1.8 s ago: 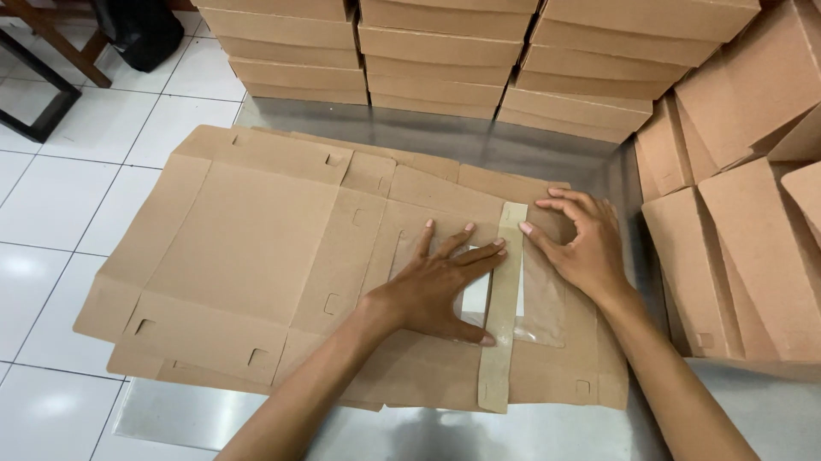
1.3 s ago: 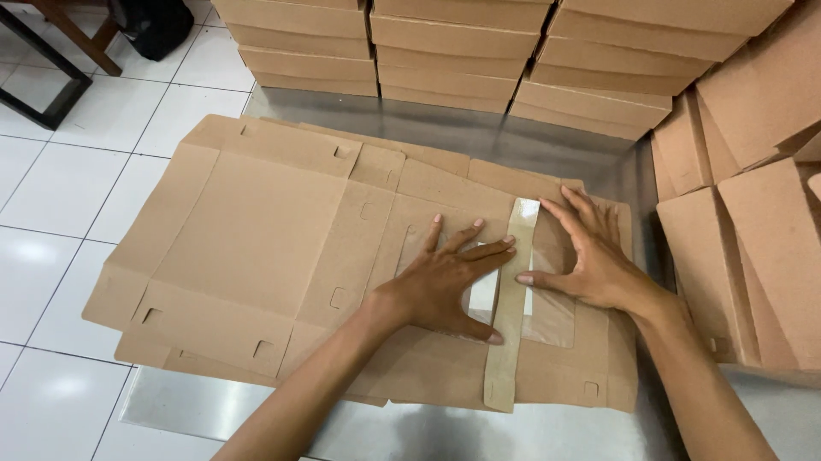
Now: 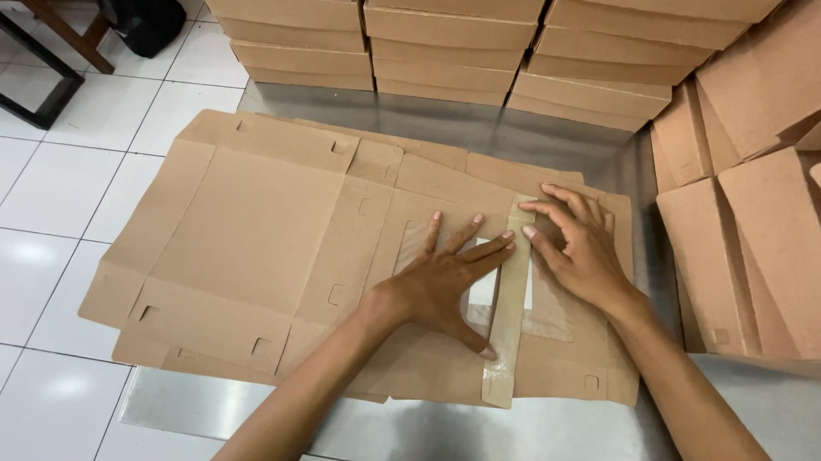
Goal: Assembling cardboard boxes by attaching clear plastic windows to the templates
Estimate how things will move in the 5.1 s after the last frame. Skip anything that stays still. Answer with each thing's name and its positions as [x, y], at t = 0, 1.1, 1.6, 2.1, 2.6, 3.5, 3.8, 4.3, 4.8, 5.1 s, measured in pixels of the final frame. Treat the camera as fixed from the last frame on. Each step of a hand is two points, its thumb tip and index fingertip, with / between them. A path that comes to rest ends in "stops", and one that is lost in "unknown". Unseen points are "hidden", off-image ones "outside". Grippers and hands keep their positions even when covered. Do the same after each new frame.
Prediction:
flat cardboard box template with clear window: [323, 256] [335, 266] [329, 263] [344, 262] [323, 277] [337, 216] [330, 273] [327, 270] [325, 264] [322, 263]
left hand: [489, 364]/[514, 246] [504, 323]/[497, 222] [529, 347]/[533, 299] [493, 386]/[552, 404] [435, 329]/[472, 361] [579, 128]/[545, 183] [537, 184]/[513, 167] [507, 287]/[494, 214] [501, 288]/[493, 210] [499, 300]/[493, 217]
right hand: [529, 232]/[522, 209] [496, 377]/[484, 246] [541, 307]/[532, 291] [555, 268]/[543, 262] [513, 322]/[518, 272] [550, 267]/[538, 283] [526, 271]/[509, 270] [525, 382]/[506, 257] [529, 346]/[516, 273] [521, 344]/[511, 255]

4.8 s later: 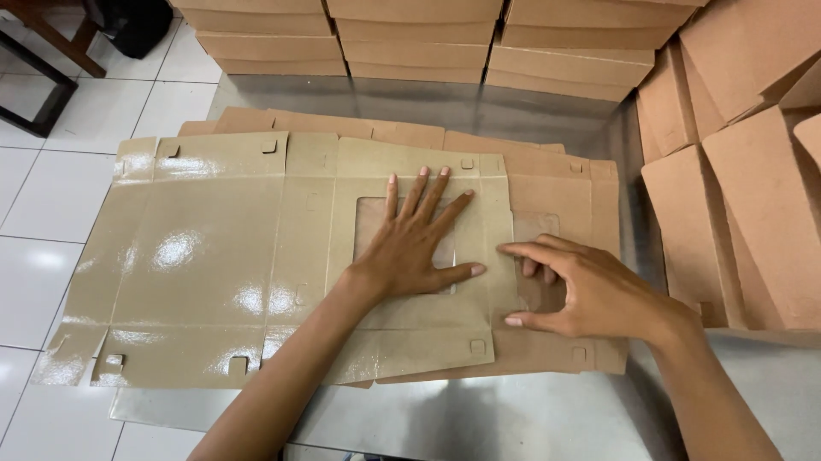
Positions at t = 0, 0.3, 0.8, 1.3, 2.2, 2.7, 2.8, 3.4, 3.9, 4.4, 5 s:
flat cardboard box template with clear window: [301, 254] [298, 254] [296, 253] [295, 254] [295, 253] [294, 254] [295, 254] [287, 259] [290, 268] [290, 269] [295, 261]
left hand: [482, 270]/[472, 191] [479, 282]/[472, 198] [493, 314]/[470, 197] [491, 314]/[470, 199] [490, 314]/[469, 199] [492, 319]/[469, 197] [493, 318]/[469, 198] [487, 334]/[471, 210] [480, 366]/[485, 222] [477, 369]/[497, 239] [479, 369]/[499, 240]
right hand: [508, 327]/[496, 254] [503, 325]/[491, 236] [510, 338]/[489, 233] [479, 340]/[481, 224] [478, 337]/[483, 225] [506, 333]/[489, 228] [508, 333]/[491, 229] [495, 277]/[494, 219] [513, 243]/[519, 201] [516, 232]/[512, 228] [506, 233]/[503, 183]

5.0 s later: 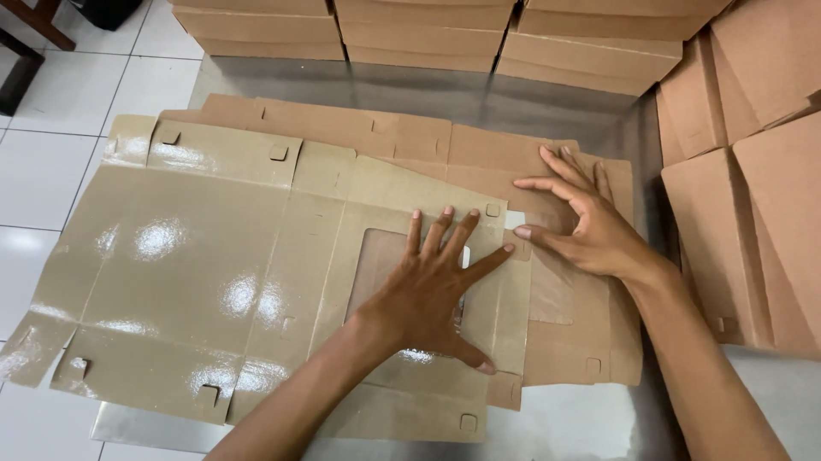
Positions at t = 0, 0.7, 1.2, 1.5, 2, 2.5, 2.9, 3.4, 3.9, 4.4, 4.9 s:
left hand: [487, 386]/[509, 247] [488, 385]/[510, 253] [489, 387]/[512, 252] [491, 389]/[512, 253] [491, 386]/[513, 249] [490, 386]/[511, 253] [490, 387]/[511, 252] [515, 370]/[511, 224] [502, 258]/[522, 219] [488, 228]/[491, 219] [490, 229]/[492, 219]
right hand: [516, 240]/[514, 185] [518, 235]/[514, 181] [533, 239]/[519, 182] [520, 238]/[517, 178] [508, 234]/[515, 176] [533, 239]/[522, 182] [526, 239]/[522, 183] [571, 226]/[582, 247] [494, 419]/[494, 409] [494, 418]/[505, 434] [478, 420]/[481, 418]

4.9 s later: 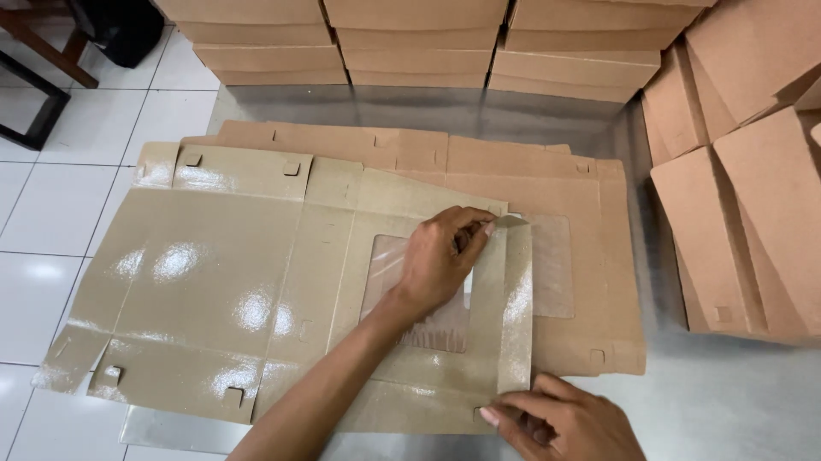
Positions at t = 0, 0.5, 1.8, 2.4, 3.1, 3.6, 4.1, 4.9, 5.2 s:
flat cardboard box template with clear window: [299, 275] [297, 283] [274, 287] [285, 277] [283, 273] [285, 278] [284, 279] [285, 282] [283, 286]
left hand: [490, 227]/[493, 219] [524, 265]/[499, 227] [453, 265]/[474, 231] [461, 351]/[473, 226] [447, 347]/[477, 227] [456, 348]/[478, 225] [460, 351]/[478, 226] stops
right hand: [488, 411]/[492, 412] [504, 425]/[539, 375] [489, 362]/[491, 366] [478, 372]/[475, 284] [451, 372]/[461, 252] [456, 372]/[460, 250] [481, 368]/[466, 246] [471, 369]/[464, 244] [486, 357]/[471, 241]

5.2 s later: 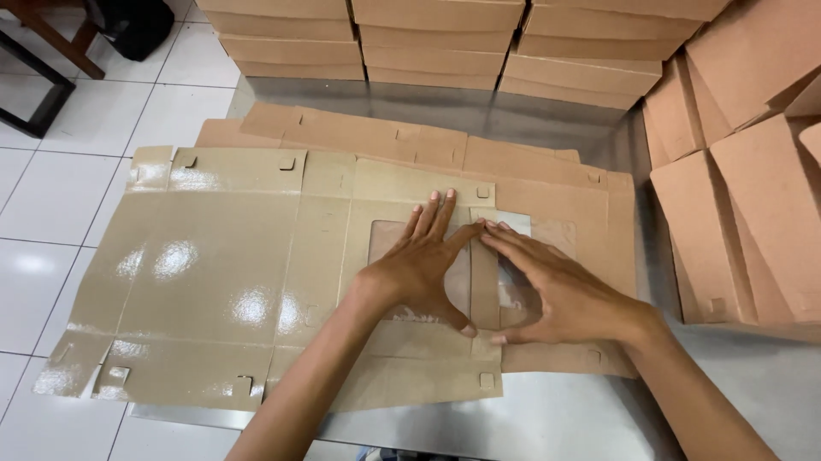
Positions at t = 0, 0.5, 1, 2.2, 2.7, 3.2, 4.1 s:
flat cardboard box template with clear window: [298, 270] [303, 271] [309, 261] [309, 264] [309, 264] [309, 265] [312, 279]
left hand: [468, 343]/[481, 222] [471, 363]/[495, 242] [473, 359]/[498, 244] [474, 363]/[496, 236] [473, 365]/[495, 238] [473, 366]/[497, 239] [493, 364]/[496, 231]
right hand: [493, 345]/[480, 234] [497, 227]/[496, 168] [498, 226]/[491, 168] [509, 229]/[493, 166] [491, 225]/[491, 162] [494, 228]/[490, 161] [545, 181]/[533, 174]

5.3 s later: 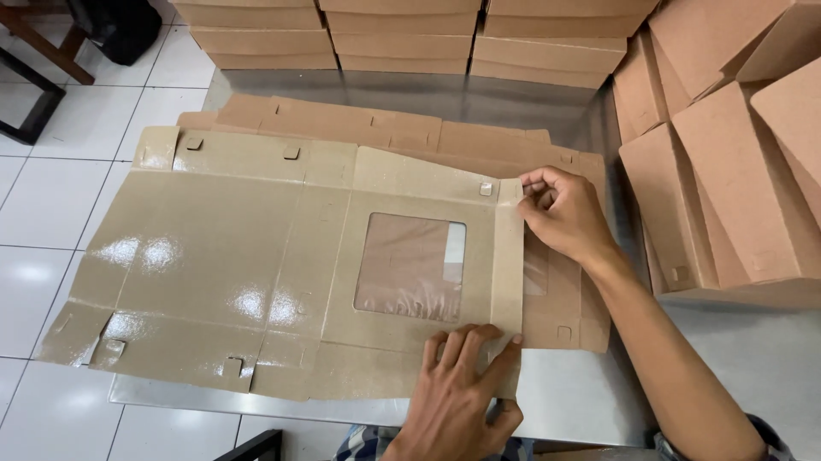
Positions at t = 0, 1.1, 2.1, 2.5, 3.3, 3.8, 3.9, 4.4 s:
flat cardboard box template with clear window: [308, 259] [313, 257] [304, 235] [308, 232] [304, 236] stops
left hand: [508, 401]/[517, 343] [525, 369]/[512, 363] [431, 280]/[426, 281] [430, 276]/[416, 233] [427, 267]/[409, 237] [424, 267]/[410, 236] [420, 262]/[409, 235] [405, 247]/[405, 231]
right hand: [527, 202]/[517, 189] [518, 192]/[510, 183] [498, 267]/[500, 277] [507, 303]/[502, 278] [460, 294]/[487, 235] [396, 298]/[426, 207] [383, 298]/[408, 191] [358, 301]/[377, 179]

